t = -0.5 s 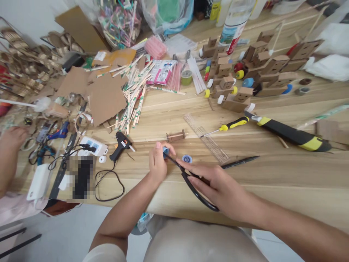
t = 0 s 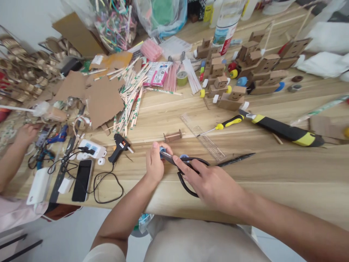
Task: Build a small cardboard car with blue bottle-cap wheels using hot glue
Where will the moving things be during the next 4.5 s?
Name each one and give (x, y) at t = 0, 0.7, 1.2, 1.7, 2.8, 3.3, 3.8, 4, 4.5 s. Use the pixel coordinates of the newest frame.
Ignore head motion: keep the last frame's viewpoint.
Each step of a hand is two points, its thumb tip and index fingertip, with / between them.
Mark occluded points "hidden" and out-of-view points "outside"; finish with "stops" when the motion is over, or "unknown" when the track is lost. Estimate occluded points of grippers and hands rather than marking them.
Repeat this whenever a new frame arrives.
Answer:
small cardboard chassis with wooden axle: (173, 136) (173, 136) (173, 136) (173, 136) (173, 136) (172, 137) (166, 141) (164, 143) (165, 145)
light blue bottle cap: (162, 151) (162, 148) (164, 148) (163, 155) (140, 134) (144, 134) (147, 135) (150, 136) (152, 136)
black-handled scissors: (184, 170) (186, 167) (186, 173) (181, 178) (208, 140) (212, 139) stops
left hand: (156, 137)/(169, 156) (152, 139)/(169, 148) (156, 143)/(171, 154) (157, 159)/(179, 149) (125, 121)/(142, 132) (133, 121)/(146, 129) (133, 119)/(149, 132) (137, 121)/(152, 133) (141, 129)/(157, 134)
right hand: (189, 176)/(170, 159) (186, 170)/(170, 154) (184, 171)/(167, 158) (194, 179)/(171, 166) (217, 139)/(209, 133) (171, 135)/(171, 139) (168, 136)/(168, 145) (168, 139)/(168, 149) (166, 139)/(165, 148)

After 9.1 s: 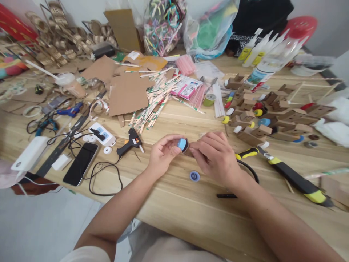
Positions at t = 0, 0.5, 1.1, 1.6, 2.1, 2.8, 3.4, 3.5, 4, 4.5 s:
small cardboard chassis with wooden axle: (189, 149) (187, 147) (189, 148) (192, 144) (195, 143) (190, 144) (179, 142) (168, 134) (104, 127) (115, 144)
light blue bottle cap: (182, 144) (179, 141) (180, 144) (182, 138) (188, 132) (184, 134) (172, 133) (158, 125) (86, 125) (95, 134)
black hot glue gun: (131, 141) (131, 141) (131, 141) (131, 141) (131, 141) (131, 141) (131, 141) (131, 141) (141, 140) (153, 139)
left hand: (182, 146)/(181, 138) (176, 144)/(173, 139) (176, 141)/(174, 142) (174, 138)/(173, 137) (189, 151)/(187, 155) (183, 152)/(186, 147) (181, 140)/(177, 147) (170, 132)/(168, 140) (100, 127)/(116, 131) (104, 145)/(120, 148)
right hand: (191, 144)/(188, 153) (187, 145)/(186, 150) (193, 143)/(190, 153) (192, 141)/(190, 150) (191, 139)/(190, 143) (183, 141)/(186, 144) stops

